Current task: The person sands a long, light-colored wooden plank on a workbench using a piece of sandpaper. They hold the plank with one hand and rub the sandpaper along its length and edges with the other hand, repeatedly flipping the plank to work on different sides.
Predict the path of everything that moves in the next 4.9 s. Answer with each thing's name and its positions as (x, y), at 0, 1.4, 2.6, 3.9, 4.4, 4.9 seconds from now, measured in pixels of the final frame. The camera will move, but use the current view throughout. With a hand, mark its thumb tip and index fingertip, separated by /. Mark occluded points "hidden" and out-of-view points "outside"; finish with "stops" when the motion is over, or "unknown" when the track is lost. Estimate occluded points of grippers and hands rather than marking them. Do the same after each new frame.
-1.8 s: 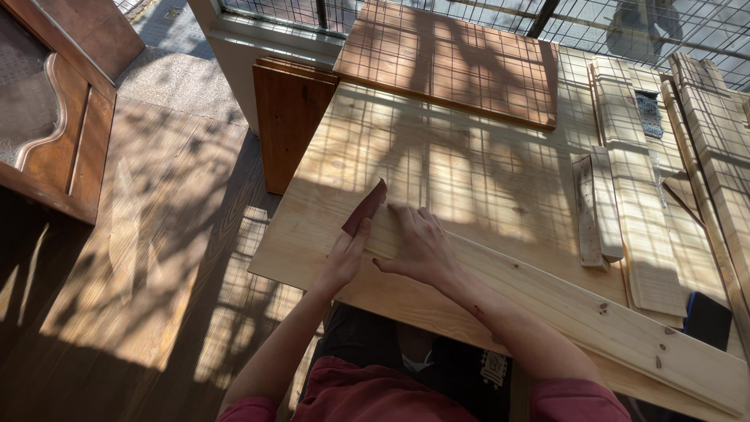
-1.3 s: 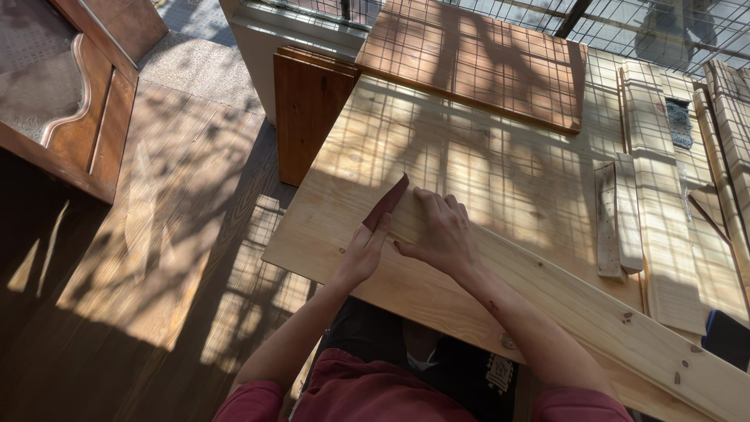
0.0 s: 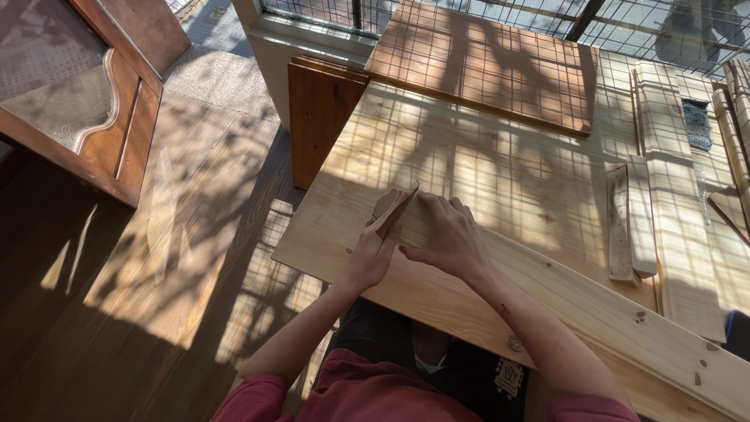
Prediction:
long light wooden plank: (580, 302) (564, 289) (561, 291) (561, 288) stops
piece of sandpaper: (394, 206) (388, 182) (381, 190) (380, 185) (380, 181) (386, 176)
left hand: (396, 221)/(408, 195) (393, 185)/(403, 185) (388, 211)/(406, 188) (392, 182)/(405, 186) (388, 189)/(407, 169) (396, 194)/(414, 172)
right hand: (407, 255)/(420, 198) (418, 258)/(443, 189) (416, 254)/(440, 194) (417, 251)/(441, 191) (419, 248)/(444, 187) (420, 247)/(442, 185)

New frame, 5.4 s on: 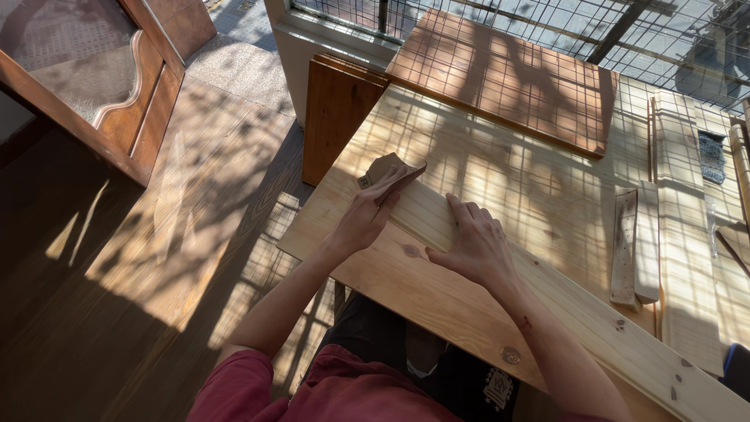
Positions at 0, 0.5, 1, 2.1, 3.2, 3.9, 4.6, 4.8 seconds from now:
long light wooden plank: (566, 305) (566, 308) (563, 309) (566, 306) (556, 311) (557, 310) (551, 310) (538, 293)
piece of sandpaper: (391, 175) (394, 184) (385, 191) (375, 187) (378, 190) (381, 189) (371, 190) (355, 182)
left hand: (399, 191)/(422, 171) (401, 205)/(423, 186) (391, 205)/(411, 181) (368, 200)/(381, 185) (387, 214)/(398, 187) (383, 199)/(392, 179) (384, 208)/(380, 191) (366, 200)/(366, 182)
right hand: (423, 258)/(450, 196) (426, 254)/(452, 196) (422, 261)/(444, 201) (419, 260)/(447, 196) (416, 270)/(436, 205) (417, 274)/(436, 208) (410, 259)/(438, 200) (426, 271)/(457, 211)

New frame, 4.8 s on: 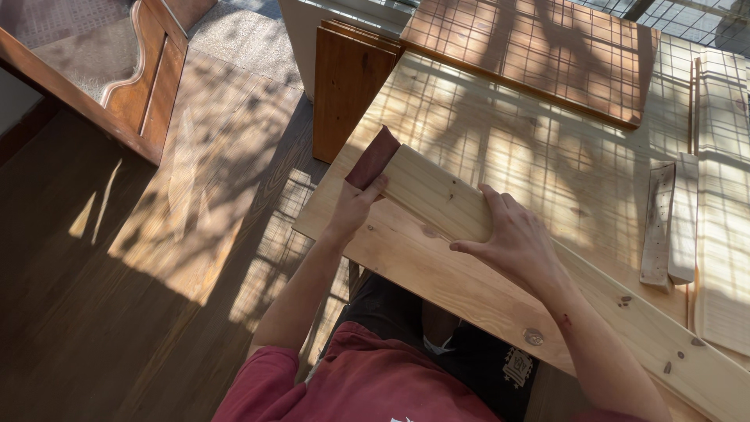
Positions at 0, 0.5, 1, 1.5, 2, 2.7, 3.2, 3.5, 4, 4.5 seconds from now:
long light wooden plank: (568, 274) (544, 276) (562, 290) (545, 285) (521, 275) (475, 241) (434, 214) (444, 218) (444, 218) (449, 222)
piece of sandpaper: (373, 158) (372, 150) (402, 167) (510, 250) (455, 205) (482, 214) (535, 261) (544, 265) (555, 269) (558, 265)
left hand: (385, 176)/(384, 158) (368, 167)/(390, 140) (401, 195)/(423, 171) (494, 268)/(533, 255) (452, 226)/(479, 210) (469, 239)/(504, 223) (512, 271)/(555, 268) (536, 279)/(552, 279) (511, 254)/(529, 258) (522, 264)/(533, 270)
right hand: (449, 251)/(482, 187) (516, 264)/(516, 244) (517, 276)/(523, 259) (537, 291)/(563, 293) (570, 316)/(595, 316) (594, 328)/(628, 332) (566, 310)/(593, 307) (552, 305)/(600, 289) (577, 307)/(575, 304) (527, 289)/(550, 259)

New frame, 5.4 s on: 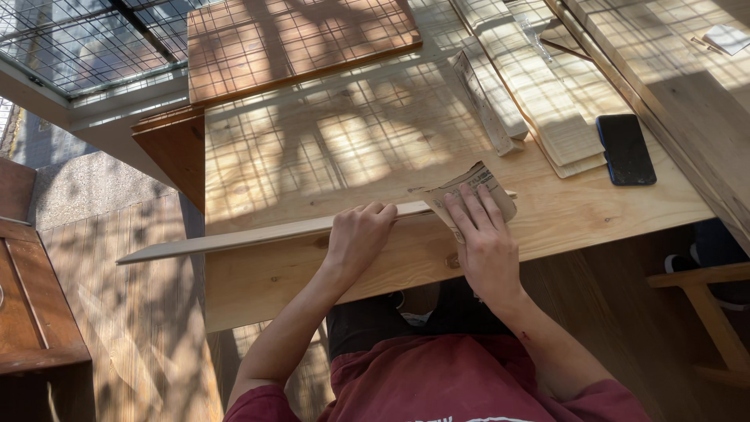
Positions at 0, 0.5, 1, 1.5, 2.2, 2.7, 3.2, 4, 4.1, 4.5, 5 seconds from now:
long light wooden plank: (316, 225) (327, 227) (321, 224) (312, 224) (316, 226) (317, 226) (320, 225) (336, 223) (350, 221) (368, 220) (380, 212)
piece of sandpaper: (471, 199) (497, 210) (494, 196) (478, 188) (442, 189) (446, 192) (446, 184) (480, 192) (463, 195) (448, 200) (451, 198)
left hand: (391, 223)/(389, 220) (388, 242)/(417, 212) (420, 232)/(425, 196) (418, 231)/(424, 194) (419, 234)/(405, 184) (419, 236)/(398, 189) (421, 236)/(399, 190) (418, 232)/(412, 184) (428, 236)/(427, 182) (425, 250)/(418, 190) (408, 241)/(403, 190)
right hand: (457, 222)/(446, 198) (476, 227)/(475, 202) (476, 216)/(476, 189) (458, 213)/(453, 184) (421, 217)/(417, 187) (430, 216)/(421, 188) (428, 207)/(423, 179) (459, 217)/(458, 186) (443, 220)/(441, 190) (426, 227)/(421, 196) (430, 226)/(429, 191)

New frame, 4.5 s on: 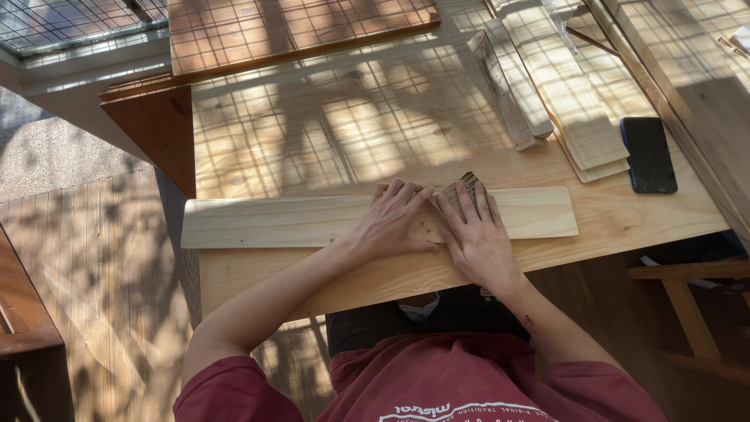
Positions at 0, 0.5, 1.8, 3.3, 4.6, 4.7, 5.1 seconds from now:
long light wooden plank: (377, 219) (391, 212) (388, 210) (435, 210) (442, 219) stops
piece of sandpaper: (464, 202) (466, 199) (467, 199) (447, 205) (418, 200) (422, 198) (407, 197)
left hand: (438, 255)/(432, 189) (421, 245)/(416, 188) (423, 245)/(415, 188) (418, 240)/(419, 182) (393, 244)/(402, 178) (408, 245)/(417, 208) (372, 193)/(385, 185)
right hand: (439, 229)/(435, 195) (442, 227)/(442, 190) (451, 226)/(444, 192) (427, 238)/(423, 201) (397, 237)/(403, 192) (397, 246)/(404, 191) (427, 220)/(416, 220)

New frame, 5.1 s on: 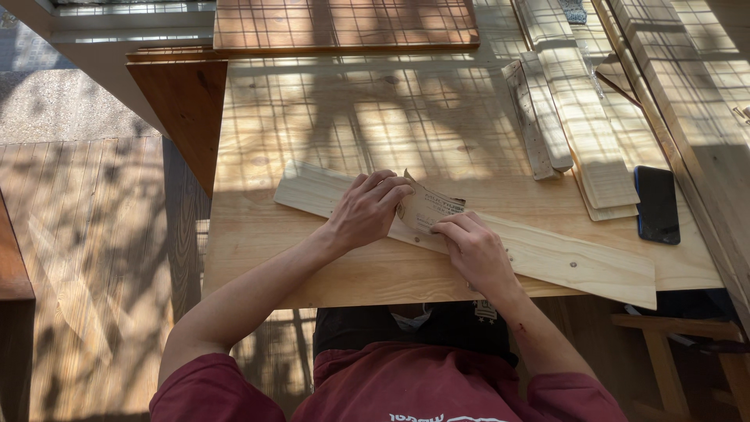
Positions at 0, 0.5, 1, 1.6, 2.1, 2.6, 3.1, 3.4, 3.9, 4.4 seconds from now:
long light wooden plank: (455, 231) (455, 231) (463, 232) (509, 240) (510, 242) (513, 243) (512, 242) (512, 243) (511, 243) (506, 244)
piece of sandpaper: (429, 206) (426, 200) (409, 192) (389, 165) (420, 194) (426, 204) (432, 194) (410, 176) (374, 163) (377, 183)
left hand: (397, 198)/(411, 192) (424, 224)/(439, 210) (412, 224)/(431, 204) (397, 199)/(413, 175) (418, 231)/(440, 207) (429, 244)/(454, 221) (435, 228)/(457, 210) (417, 207)/(437, 190) (389, 194)/(406, 174) (387, 220)/(404, 195)
right hand: (443, 233)/(432, 231) (433, 235)/(430, 229) (434, 244)/(445, 209) (468, 257)/(492, 202) (449, 252)/(479, 199) (450, 250)/(482, 200) (451, 248)/(483, 201) (451, 250)/(482, 204) (450, 251)/(479, 204) (444, 253)/(473, 204)

